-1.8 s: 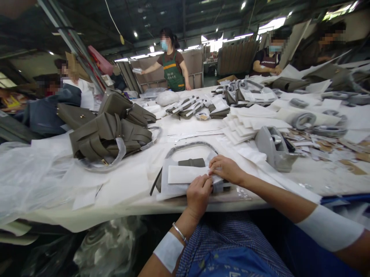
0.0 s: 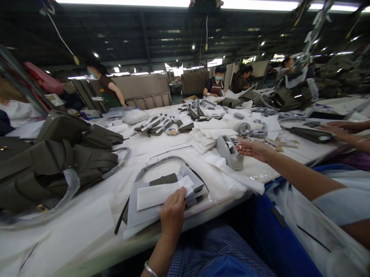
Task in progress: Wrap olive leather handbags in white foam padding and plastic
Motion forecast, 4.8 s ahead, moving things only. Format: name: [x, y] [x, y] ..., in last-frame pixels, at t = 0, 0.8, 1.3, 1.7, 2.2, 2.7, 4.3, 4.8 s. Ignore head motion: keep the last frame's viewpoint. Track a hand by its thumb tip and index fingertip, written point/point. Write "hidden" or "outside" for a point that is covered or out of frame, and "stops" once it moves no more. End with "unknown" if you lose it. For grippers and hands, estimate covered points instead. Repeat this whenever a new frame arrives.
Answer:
olive leather handbag with white padding: [164, 192] [164, 192] [164, 192] [164, 192] [164, 192] [164, 192] [164, 192] [177, 185]
piece of clear tape: [236, 146] [252, 175] [194, 184] [184, 186] [183, 186] [184, 183] hidden hidden
right hand: [239, 142]/[238, 144] [251, 169]/[249, 168] [195, 185]/[198, 185] [188, 186]/[187, 185] [185, 184]/[183, 185] [181, 185]/[179, 177] unknown

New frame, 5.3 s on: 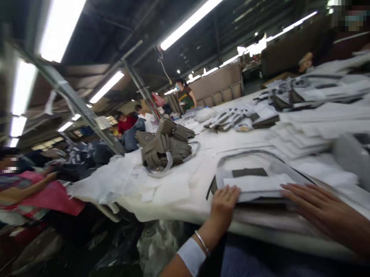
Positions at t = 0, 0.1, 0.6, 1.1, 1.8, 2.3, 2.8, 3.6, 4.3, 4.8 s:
olive leather handbag with white padding: [254, 182] [255, 182] [254, 185] [246, 184] [246, 182] [251, 181] [248, 184] [240, 178] [237, 174] [236, 172]
translucent white wrapping strip: hidden hidden hidden hidden hidden hidden [324, 207] [317, 188] [288, 187] [261, 222]
left hand: [234, 200]/[240, 191] [233, 200]/[240, 190] [234, 199]/[241, 190] [234, 200]/[241, 189] [235, 198]/[240, 184] [235, 199]/[239, 187] [234, 203]/[240, 192] [228, 200]/[226, 183] [227, 197]/[222, 180] [226, 196]/[222, 180]
right hand: [295, 212]/[283, 201] [297, 217]/[284, 207] [273, 216]/[268, 215] [221, 172]/[225, 174] [223, 169]/[227, 170] [246, 195]/[237, 183] [267, 212]/[258, 203] [295, 198]/[286, 187] [282, 207]/[280, 209] [237, 193]/[234, 188]

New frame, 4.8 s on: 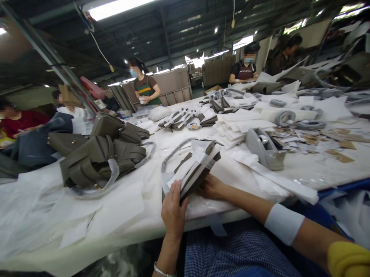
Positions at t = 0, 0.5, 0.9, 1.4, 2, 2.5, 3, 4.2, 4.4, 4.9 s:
olive leather handbag with white padding: [191, 169] [194, 173] [206, 183] [207, 189] [207, 188] [214, 184] [211, 185] [212, 185] [211, 184] [214, 184]
translucent white wrapping strip: [213, 209] [209, 212] [212, 223] [215, 221] [185, 173] [197, 194] [202, 202] [204, 203] stops
left hand: [184, 196]/[179, 181] [187, 197]/[187, 184] [203, 206]/[209, 197] [205, 212]/[211, 203] [205, 211]/[211, 201] [206, 211]/[207, 200] [206, 212]/[197, 202] [198, 212]/[203, 200] [200, 211]/[203, 199] [206, 212]/[203, 197]
right hand: [193, 189]/[191, 184] [205, 191]/[200, 192] [202, 168]/[199, 168] [180, 165]/[182, 163] [175, 165]/[177, 166] [200, 191]/[188, 193] [208, 205]/[196, 204] [202, 195]/[195, 195] [222, 218]/[208, 215] [215, 221]/[208, 221]

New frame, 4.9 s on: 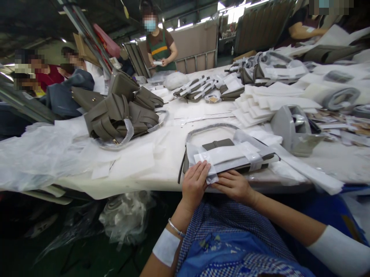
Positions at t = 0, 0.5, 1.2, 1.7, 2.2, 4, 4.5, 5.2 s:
translucent white wrapping strip: [210, 172] [213, 178] [214, 177] [213, 172] [213, 172] [204, 164] stops
left hand: [211, 178]/[211, 165] [205, 176]/[211, 165] [212, 182]/[212, 165] [205, 176]/[212, 167] stops
right hand: [217, 186]/[210, 185] [223, 200]/[218, 198] [217, 180]/[211, 179] [228, 190]/[216, 188] [220, 194]/[212, 193] [240, 141]/[235, 140] [312, 108]/[309, 114] [334, 145]/[328, 146]

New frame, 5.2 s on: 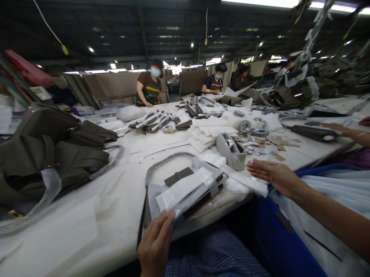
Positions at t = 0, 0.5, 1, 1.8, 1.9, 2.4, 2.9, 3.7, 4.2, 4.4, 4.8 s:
olive leather handbag with white padding: [184, 189] [183, 189] [183, 189] [174, 192] [174, 192] [173, 194] [174, 200] [177, 196] [178, 194] stops
translucent white wrapping strip: [170, 205] [169, 206] [170, 205] [167, 207] [167, 208] [165, 207] [162, 208] [164, 209] [166, 207] stops
piece of clear tape: [250, 172] [256, 175] [230, 186] [174, 210] [173, 213] [174, 210] [171, 211] [174, 206] [170, 210] stops
right hand: [252, 161]/[250, 162] [255, 166]/[254, 169] unknown

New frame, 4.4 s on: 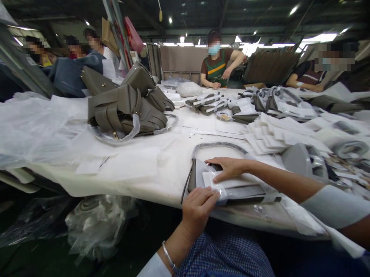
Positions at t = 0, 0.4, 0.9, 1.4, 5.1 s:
olive leather handbag with white padding: [231, 183] [229, 182] [239, 182] [240, 180] hidden
translucent white wrapping strip: [214, 185] [216, 186] [222, 186] [224, 186] hidden
coiled strap wrapped in plastic: [350, 148] [350, 148] [350, 148] [350, 148] [311, 161]
left hand: [214, 199]/[222, 195] [215, 199]/[223, 195] [219, 201]/[225, 191] [225, 202]/[232, 189] unknown
right hand: [215, 183]/[204, 163] [212, 175]/[206, 166] [225, 186]/[216, 172] [232, 188]/[222, 177] outside

